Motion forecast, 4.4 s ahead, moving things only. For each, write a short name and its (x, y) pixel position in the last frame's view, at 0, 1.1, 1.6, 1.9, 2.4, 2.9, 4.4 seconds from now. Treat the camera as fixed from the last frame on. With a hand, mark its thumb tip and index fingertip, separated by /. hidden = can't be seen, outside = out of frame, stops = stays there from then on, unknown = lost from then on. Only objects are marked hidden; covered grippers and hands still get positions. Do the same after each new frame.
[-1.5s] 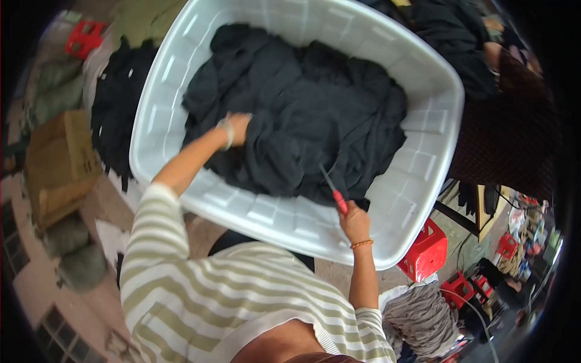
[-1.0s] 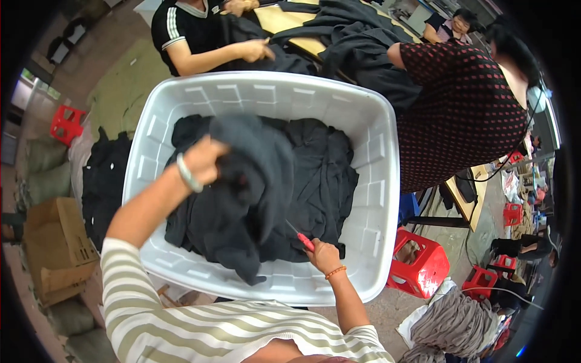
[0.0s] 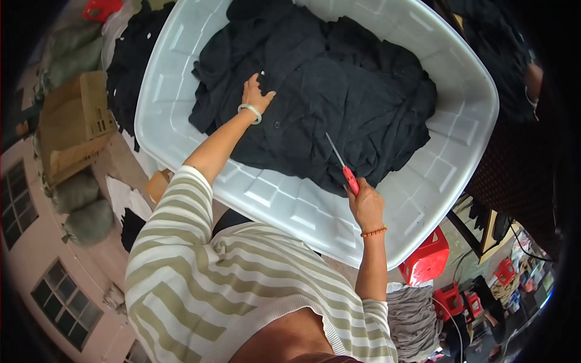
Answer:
red air blow gun with metal nozzle: (350, 179) (327, 74) (310, 180) (311, 182) (321, 156) (404, 233) (390, 209)
black knit cardigan: (290, 104) (290, 104) (290, 104) (287, 112) (291, 124) (316, 155) hidden
left hand: (274, 94)/(256, 77) (289, 79)/(283, 59) (264, 160)/(280, 155) (278, 159)/(288, 155) (285, 221)/(294, 215) (253, 131)/(282, 140) (395, 80)/(393, 64)
right hand: (348, 186)/(357, 185) (319, 89)/(334, 91) (312, 188)/(323, 185) (314, 192)/(325, 189) (318, 171)/(326, 158) (393, 234)/(394, 213) (390, 220)/(397, 214)

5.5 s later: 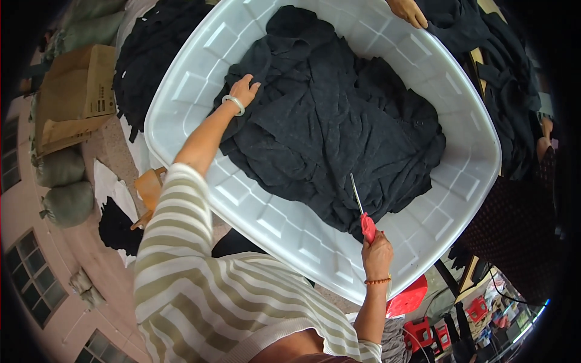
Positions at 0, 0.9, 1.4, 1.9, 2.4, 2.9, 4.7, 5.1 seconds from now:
red air blow gun with metal nozzle: (368, 227) (379, 218) (366, 207) (374, 205) (365, 202) (360, 141) (370, 356) (348, 241)
black knit cardigan: (309, 123) (318, 116) (306, 101) (303, 139) (315, 119) (316, 112) (313, 170) (312, 139)
left hand: (258, 85)/(252, 79) (288, 13)/outside (278, 128)/(277, 102) (287, 57)/(295, 67) (308, 175)/(318, 141) (306, 169)/(311, 162) (253, 38)/(251, 37) (329, 46)/(339, 24)
right hand: (368, 236)/(374, 235) (377, 229)/(380, 231) (365, 220)/(371, 220) (372, 218)/(377, 217) (365, 211)/(370, 213) (348, 151)/(358, 153) (339, 354)/(343, 350) (327, 246)/(329, 257)

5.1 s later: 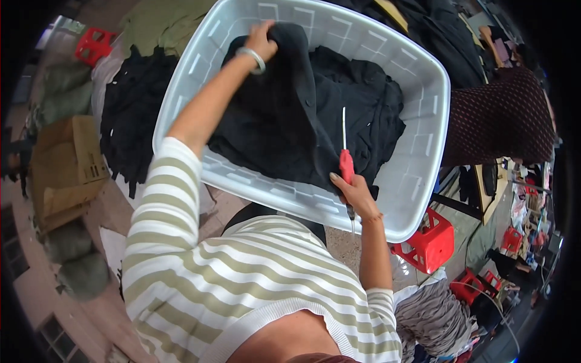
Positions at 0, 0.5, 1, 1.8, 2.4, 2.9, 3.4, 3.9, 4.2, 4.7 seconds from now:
red air blow gun with metal nozzle: (347, 166) (355, 179) (365, 170) (331, 134) (335, 177) (339, 157) (344, 151) (324, 157) (349, 169) (380, 181)
black knit cardigan: (286, 109) (290, 112) (284, 110) (284, 114) (284, 124) (282, 108) (302, 100) (283, 134) (304, 153) (424, 26)
left hand: (272, 41)/(273, 25) (303, 107)/(294, 95) (302, 128)/(295, 124) (291, 108)/(292, 111) (300, 156)/(286, 144) (297, 104)/(259, 86) (307, 153)/(308, 135) (297, 140)/(296, 113) (296, 155)/(301, 155) unknown
right hand: (332, 177)/(339, 190) (359, 188)/(364, 189) (372, 182)/(376, 179) (330, 143)/(339, 139) (340, 186)/(347, 181) (340, 163)/(346, 159) (344, 160)/(350, 155) (324, 168)/(325, 161) (351, 180)/(354, 173) (380, 187)/(383, 184)

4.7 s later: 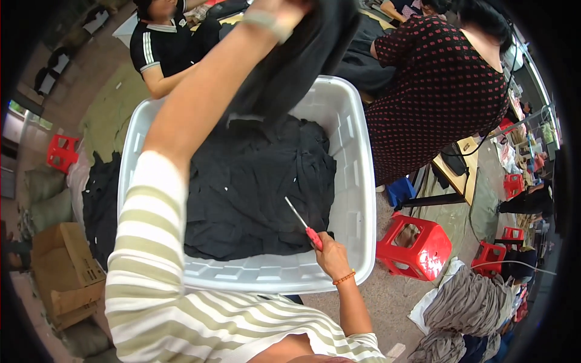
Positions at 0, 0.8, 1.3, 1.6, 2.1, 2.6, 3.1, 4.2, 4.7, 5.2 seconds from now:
red air blow gun with metal nozzle: (313, 238) (282, 237) (293, 229) (294, 230) (307, 235) (309, 229) (266, 215) (291, 206) (276, 213) (215, 228)
black knit cardigan: (250, 200) (250, 200) (238, 197) (224, 191) (236, 194) (234, 190) (233, 197) stops
left hand: outside (236, 211)/(243, 189) (179, 198)/(182, 190) (155, 200)/(156, 188) (255, 230)/(257, 228) (243, 207)/(240, 184) (234, 204)/(239, 186) (273, 180)/(279, 165) (249, 202)/(251, 182) (196, 228)/(191, 212)
right hand: (314, 244)/(318, 239) (290, 240)/(288, 234) (300, 234)/(299, 229) (304, 235)/(304, 231) (315, 239)/(313, 232) (316, 233)/(315, 226) (275, 222)/(280, 217) (292, 211)/(297, 206) (276, 219)/(282, 214) (224, 233)/(230, 227)

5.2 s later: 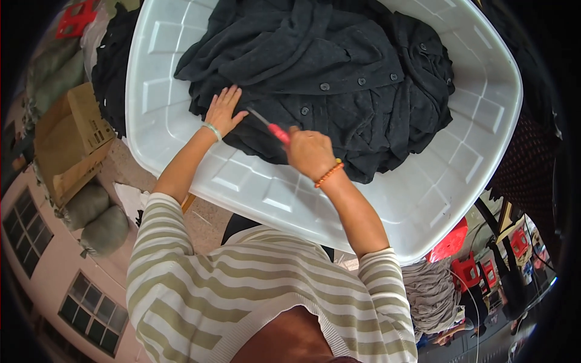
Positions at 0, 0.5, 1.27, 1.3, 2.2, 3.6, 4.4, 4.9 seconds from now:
red air blow gun with metal nozzle: (279, 133) (335, 143) (322, 163) (322, 163) (349, 201) (338, 144) (333, 179) (338, 181)
black knit cardigan: (290, 82) (276, 70) (302, 96) (300, 95) (307, 84) (288, 87) (288, 87) (286, 95)
left hand: (242, 113)/(241, 90) (233, 69)/(232, 50) (312, 122)/(298, 88) (303, 107)/(276, 80) (321, 96)/(315, 87) (303, 114)/(312, 89) (294, 143)/(311, 127) (293, 142)/(293, 139)
right hand: (291, 145)/(301, 139) (334, 152)/(341, 143) (327, 167)/(329, 150) (323, 167)/(326, 153) (359, 212)/(360, 207) (341, 154)/(348, 149) (337, 191)/(344, 187) (347, 189)/(350, 187)

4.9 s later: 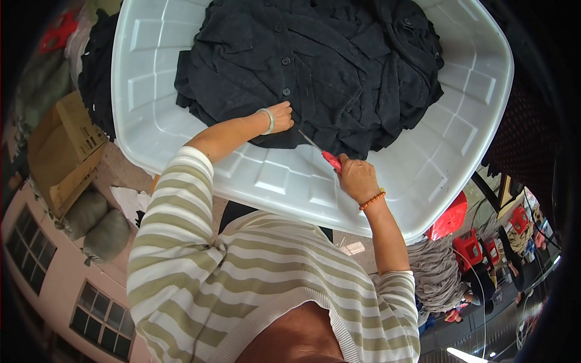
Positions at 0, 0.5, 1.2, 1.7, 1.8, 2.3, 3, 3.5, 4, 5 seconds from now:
red air blow gun with metal nozzle: (331, 161) (353, 141) (321, 160) (358, 137) (366, 143) (440, 223) (502, 208) (399, 159) (401, 176) (355, 150)
black knit cardigan: (272, 77) (257, 79) (268, 72) (304, 93) (303, 93) (385, 227) (384, 183) (300, 110) hidden hidden
left hand: (284, 125)/(283, 122) (266, 29)/(263, 25) (265, 115)/(271, 106) (288, 111)/(282, 107) (303, 129)/(295, 125) (381, 314)/(385, 297) (364, 177)/(354, 150) (277, 85)/(300, 88) unknown
right hand: (341, 167)/(345, 165) (354, 150)/(358, 141) (331, 166)/(334, 163) (350, 151)/(362, 157) (353, 157)/(364, 163) (383, 254)/(406, 234) (458, 234)/(459, 206) (384, 170)/(384, 171) (388, 184)/(387, 182) (356, 167)/(365, 163)

